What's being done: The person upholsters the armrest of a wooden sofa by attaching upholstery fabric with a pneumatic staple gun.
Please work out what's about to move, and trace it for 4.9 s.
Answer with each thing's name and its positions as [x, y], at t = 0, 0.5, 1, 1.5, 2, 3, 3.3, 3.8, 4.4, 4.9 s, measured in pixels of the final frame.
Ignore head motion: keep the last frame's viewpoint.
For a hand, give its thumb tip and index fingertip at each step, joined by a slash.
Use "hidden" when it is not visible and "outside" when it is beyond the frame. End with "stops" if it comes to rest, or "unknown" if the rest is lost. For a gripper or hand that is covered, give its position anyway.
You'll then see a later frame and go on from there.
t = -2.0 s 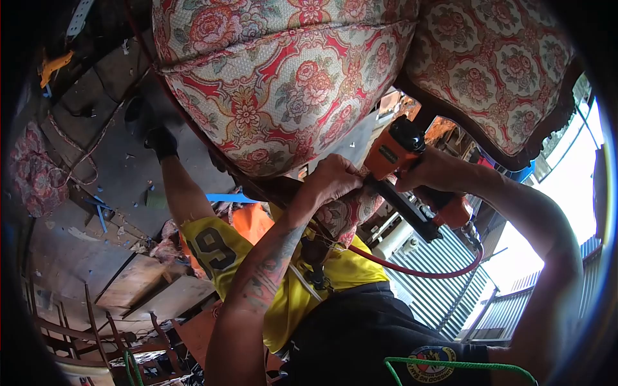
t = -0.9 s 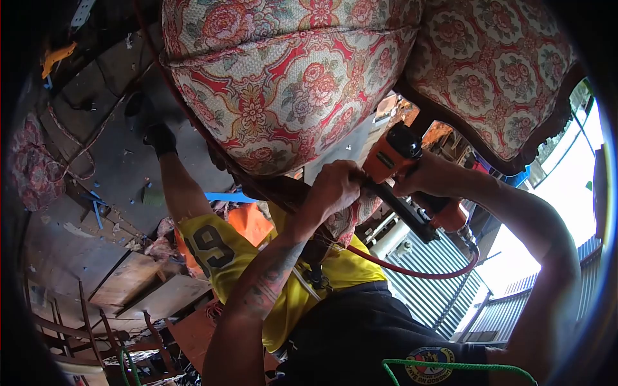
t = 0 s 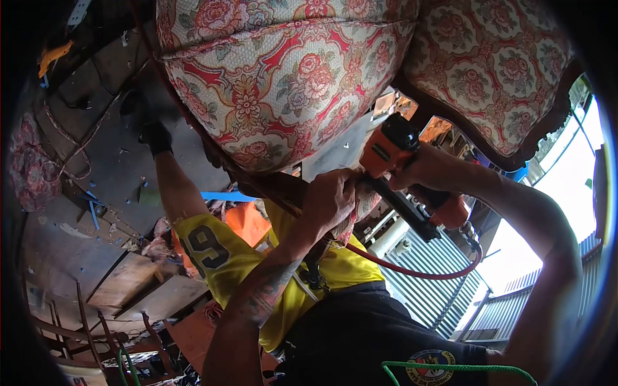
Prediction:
orange pneumatic staple gun: [389, 152] [383, 147] [400, 136] [473, 171] [452, 213] [371, 213] [347, 181] [325, 173] [315, 181] [315, 184]
floral armrest fabric piece: [357, 208] [355, 203] [359, 202] [382, 184] [386, 186] [383, 187] [378, 192] [372, 194] [375, 189] [374, 189]
red air hose: [415, 274] [417, 268] [417, 275] [408, 249] [403, 253] [359, 213] [323, 188] [301, 196] hidden hidden
left hand: [354, 178]/[358, 174] [351, 170]/[346, 172] [351, 175]/[342, 176] [369, 192]/[368, 180] [372, 221]/[378, 186] [380, 205]/[386, 180] [395, 191]/[394, 168] [391, 201]/[387, 177] [365, 210]/[379, 199] [351, 207]/[375, 203]
right hand: [394, 184]/[388, 171] [390, 179]/[384, 168] [405, 173]/[397, 162] [458, 196]/[449, 181] [440, 228]/[437, 229] [369, 219]/[365, 212] [337, 191]/[342, 171] [312, 187]/[315, 173] [319, 181]/[309, 175] [308, 198]/[309, 188]

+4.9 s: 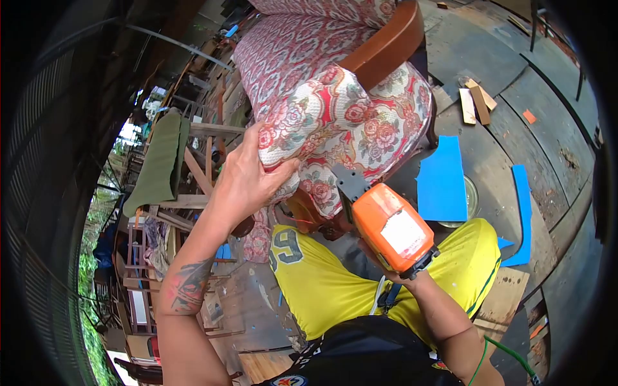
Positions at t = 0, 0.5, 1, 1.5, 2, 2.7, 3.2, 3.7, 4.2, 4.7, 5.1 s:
orange pneumatic staple gun: [391, 227] [378, 214] [350, 197] [345, 194] [339, 199] [339, 200] [343, 196] [344, 198] [344, 202] [334, 202] [331, 199]
left hand: [295, 164]/[270, 123] [300, 158]/[270, 126] [297, 160]/[272, 129] [294, 162]/[271, 130] [294, 161]/[272, 130] [288, 162]/[265, 133] [287, 170]/[266, 130] [291, 170]/[270, 137] [289, 171]/[271, 136] [285, 169]/[269, 136] [283, 169]/[266, 137]
right hand: [369, 247]/[360, 222] [358, 238]/[358, 224] [345, 224]/[350, 205] [338, 227]/[345, 199] [336, 226]/[340, 192] [334, 226]/[335, 190] [337, 223]/[338, 189] [342, 228]/[345, 206] [338, 232]/[340, 216] [333, 236]/[335, 218] [329, 237]/[330, 215]

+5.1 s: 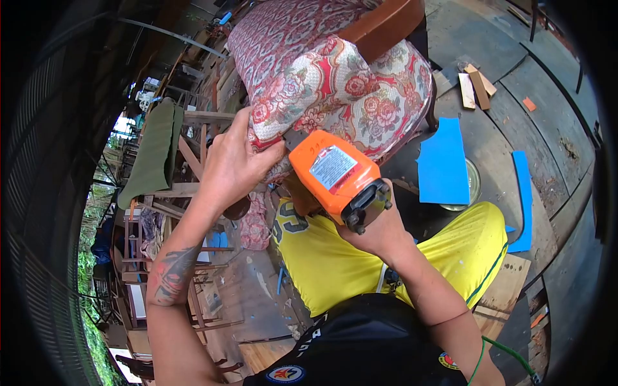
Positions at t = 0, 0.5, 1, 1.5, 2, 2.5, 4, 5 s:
orange pneumatic staple gun: [333, 174] [355, 187] [347, 184] [340, 181] [339, 181] [355, 182] [341, 211] [390, 221]
left hand: [280, 144]/[262, 111] [278, 144]/[256, 101] [275, 148]/[257, 105] [271, 149]/[256, 107] [275, 149]/[256, 107] [261, 147]/[249, 112] [266, 143]/[248, 129] [252, 146]/[246, 123]
right hand: [331, 216]/[332, 191] [339, 225]/[338, 206] [320, 223]/[324, 199] [311, 215]/[315, 194] [317, 224]/[301, 193] [322, 214]/[327, 215] [306, 237]/[315, 239] [339, 243]/[340, 245]

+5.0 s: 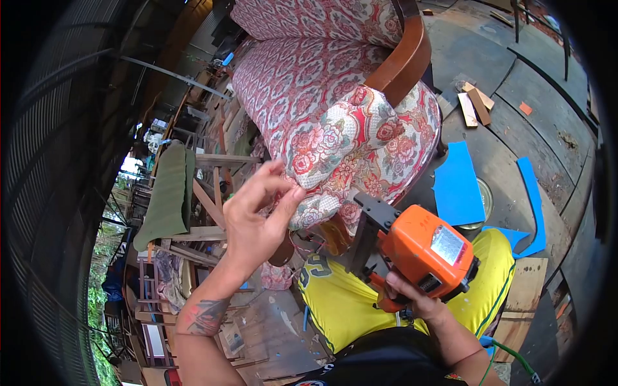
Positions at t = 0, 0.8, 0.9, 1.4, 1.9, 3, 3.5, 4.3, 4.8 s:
orange pneumatic staple gun: [426, 251] [380, 305] [369, 306] [347, 298] [337, 267] [329, 230] [327, 233] [423, 345] [332, 334]
floral armrest fabric piece: [333, 143] [332, 133] [332, 133] [332, 143] [330, 147] hidden [335, 143] [331, 158] [331, 158]
red air hose: hidden hidden hidden hidden hidden hidden hidden [270, 278] [241, 279]
left hand: [296, 196]/[289, 175] [299, 179]/[288, 143] [300, 155]/[302, 108] [309, 170]/[353, 130] [300, 187]/[303, 148] unknown
right hand: [384, 277]/[384, 279] [331, 328]/[341, 326] [316, 323]/[328, 331] [288, 307]/[302, 294] [284, 269]/[293, 275] [278, 236]/[286, 242] [277, 236]/[284, 243] [340, 336]/[360, 326] [269, 318]/[281, 320]

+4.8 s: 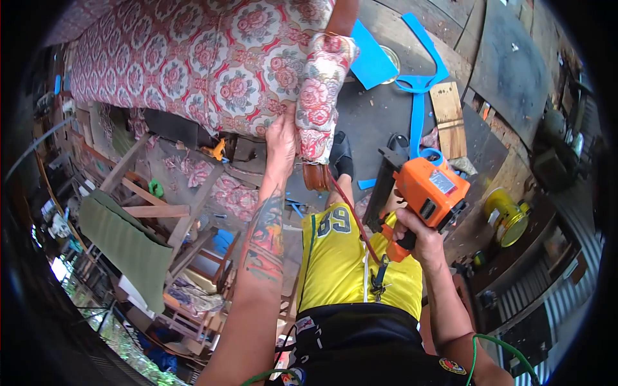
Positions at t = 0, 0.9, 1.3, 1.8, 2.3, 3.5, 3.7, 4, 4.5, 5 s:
orange pneumatic staple gun: [429, 192] [429, 160] [439, 140] [442, 85] [481, 28] [528, 60] [536, 61] [518, 58] [548, 100] [508, 58]
red air hose: [353, 214] [355, 185] [384, 145] [378, 143] [390, 116] [385, 145] [413, 159] [412, 142] [436, 133] [433, 103]
left hand: [288, 104]/[306, 113] [282, 176]/[279, 173] [351, 177]/[330, 182] [325, 151]/[297, 156] [314, 162]/[299, 166] [336, 141]/[339, 134] [376, 143]/[380, 139] [381, 134]/[373, 135] [340, 155]/[327, 160] [337, 151]/[329, 151]
right hand: [400, 211]/[397, 208] [405, 176]/[403, 169] [419, 160]/[422, 163] [419, 103]/[419, 103] [467, 37]/[450, 11] [523, 66]/[506, 39] [526, 68]/[509, 34] [497, 65]/[497, 67] [519, 96]/[520, 97] [503, 70]/[502, 55]

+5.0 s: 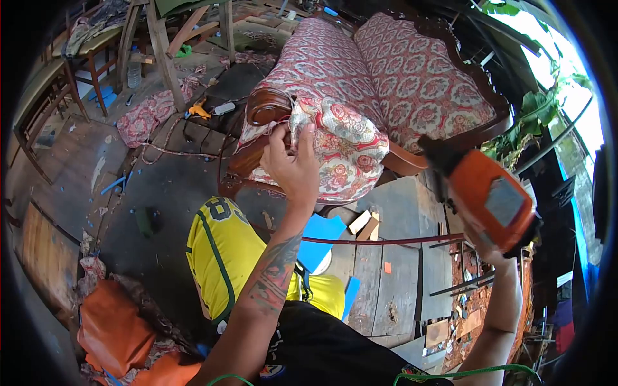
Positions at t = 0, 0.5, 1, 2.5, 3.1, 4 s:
orange pneumatic staple gun: [489, 200] [434, 202] [431, 204] [356, 280] [348, 284] [368, 259]
red air hose: [372, 242] [354, 226] [352, 230] [316, 240] [317, 243] [308, 232]
left hand: [304, 128]/[292, 130] [319, 124]/[305, 133] [315, 124]/[298, 139] [329, 124]/[303, 96] [326, 125]/[304, 97] [322, 121]/[300, 93]
right hand: [478, 217]/[482, 206] [429, 231]/[428, 197] [424, 232]/[426, 204] [354, 298]/[363, 268] [343, 302]/[359, 269] [366, 287]/[381, 245]

